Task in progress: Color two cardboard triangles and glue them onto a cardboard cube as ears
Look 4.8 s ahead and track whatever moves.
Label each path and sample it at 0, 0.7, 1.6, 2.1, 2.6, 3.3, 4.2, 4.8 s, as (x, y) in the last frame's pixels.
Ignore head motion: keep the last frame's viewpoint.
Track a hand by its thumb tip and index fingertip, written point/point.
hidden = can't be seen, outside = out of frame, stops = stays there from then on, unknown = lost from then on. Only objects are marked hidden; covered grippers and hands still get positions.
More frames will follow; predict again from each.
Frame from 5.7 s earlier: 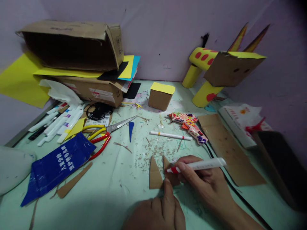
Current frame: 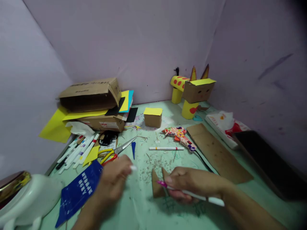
white marker with magenta and brown bands: (191, 194) (185, 186) (198, 148) (223, 159) (203, 166) (192, 169) (186, 171) (186, 171)
small white marker cap: (133, 169) (131, 161) (149, 177) (185, 222) (184, 219) hidden hidden hidden
left hand: (130, 165)/(132, 177) (130, 160)/(134, 168) (147, 176)/(151, 183) (172, 214)/(177, 215) (171, 212)/(175, 213) (170, 212)/(175, 218) (169, 212)/(174, 219) (168, 212)/(173, 220)
right hand: (160, 177)/(178, 197) (159, 167)/(173, 193) (190, 136)/(189, 135) (216, 147)/(206, 158) (191, 166)/(190, 172) (178, 170)/(174, 171) (174, 172)/(170, 172) (174, 173)/(171, 174)

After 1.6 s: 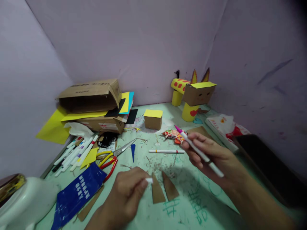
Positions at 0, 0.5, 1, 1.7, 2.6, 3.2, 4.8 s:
white marker with magenta and brown bands: (200, 152) (224, 164) (203, 169) (190, 174) (183, 175) (183, 175) (178, 174)
small white marker cap: (149, 181) outside (185, 227) hidden hidden hidden hidden
left hand: (147, 181)/(151, 188) (172, 222)/(177, 222) (172, 219)/(176, 220) (170, 219)/(175, 225) (169, 219)/(174, 227) (168, 218)/(173, 227) unknown
right hand: (192, 140)/(190, 139) (218, 151)/(207, 163) (192, 171)/(190, 176) (178, 175)/(174, 175) (174, 176)/(170, 176) (174, 177)/(171, 178) (173, 173)/(171, 177)

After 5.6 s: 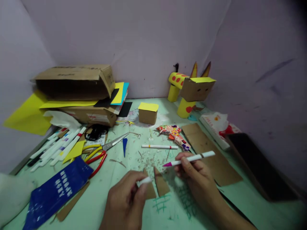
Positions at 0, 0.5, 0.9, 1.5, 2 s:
white marker with magenta and brown bands: (189, 159) (178, 170) (176, 175) (110, 139) (104, 136)
small white marker cap: (144, 182) (151, 180) (153, 186) hidden hidden
white marker with red and yellow bands: (160, 147) (160, 147) (160, 147) (159, 147) (162, 153)
left hand: (146, 180)/(150, 182) (153, 181)/(156, 188) (153, 187)/(160, 191) (101, 145)/(101, 144) (142, 166)/(145, 165)
right hand: (180, 158)/(175, 162) (174, 169)/(169, 175) (167, 176)/(165, 178) (171, 148)/(165, 147) (156, 155)/(156, 155)

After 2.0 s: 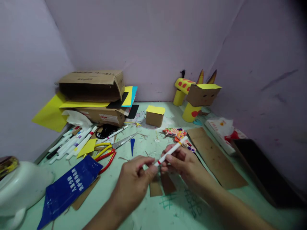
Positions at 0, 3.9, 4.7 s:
white marker with red and yellow bands: (170, 152) (191, 181) (191, 181)
left hand: (151, 163)/(153, 163) (168, 212)/(170, 219) (160, 161)/(159, 163)
right hand: (165, 153)/(164, 154) (170, 176)/(172, 185) (170, 179)/(175, 187)

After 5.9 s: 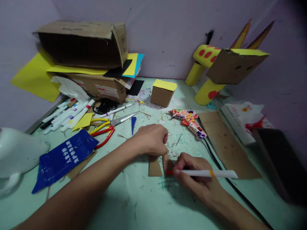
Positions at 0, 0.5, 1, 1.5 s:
right hand: (176, 169)/(180, 178) (175, 165)/(178, 174) (174, 170)/(179, 178) (172, 160)/(172, 166)

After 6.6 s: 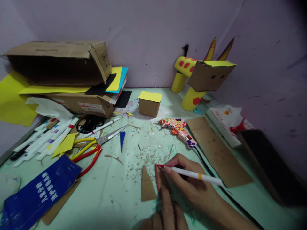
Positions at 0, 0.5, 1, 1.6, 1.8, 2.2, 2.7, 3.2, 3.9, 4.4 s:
white marker with red and yellow bands: (190, 174) (191, 175) (200, 168) (196, 170) (195, 170) (188, 171) (191, 170) (191, 171) (197, 172) (204, 174)
right hand: (166, 166)/(168, 174) (167, 168)/(167, 174) (174, 162)/(177, 169) (173, 167)/(174, 172) (171, 167)/(173, 171) (165, 166)/(166, 172) (170, 169)/(170, 173) (170, 169)/(170, 173) (176, 176)/(176, 180) (176, 170)/(176, 175)

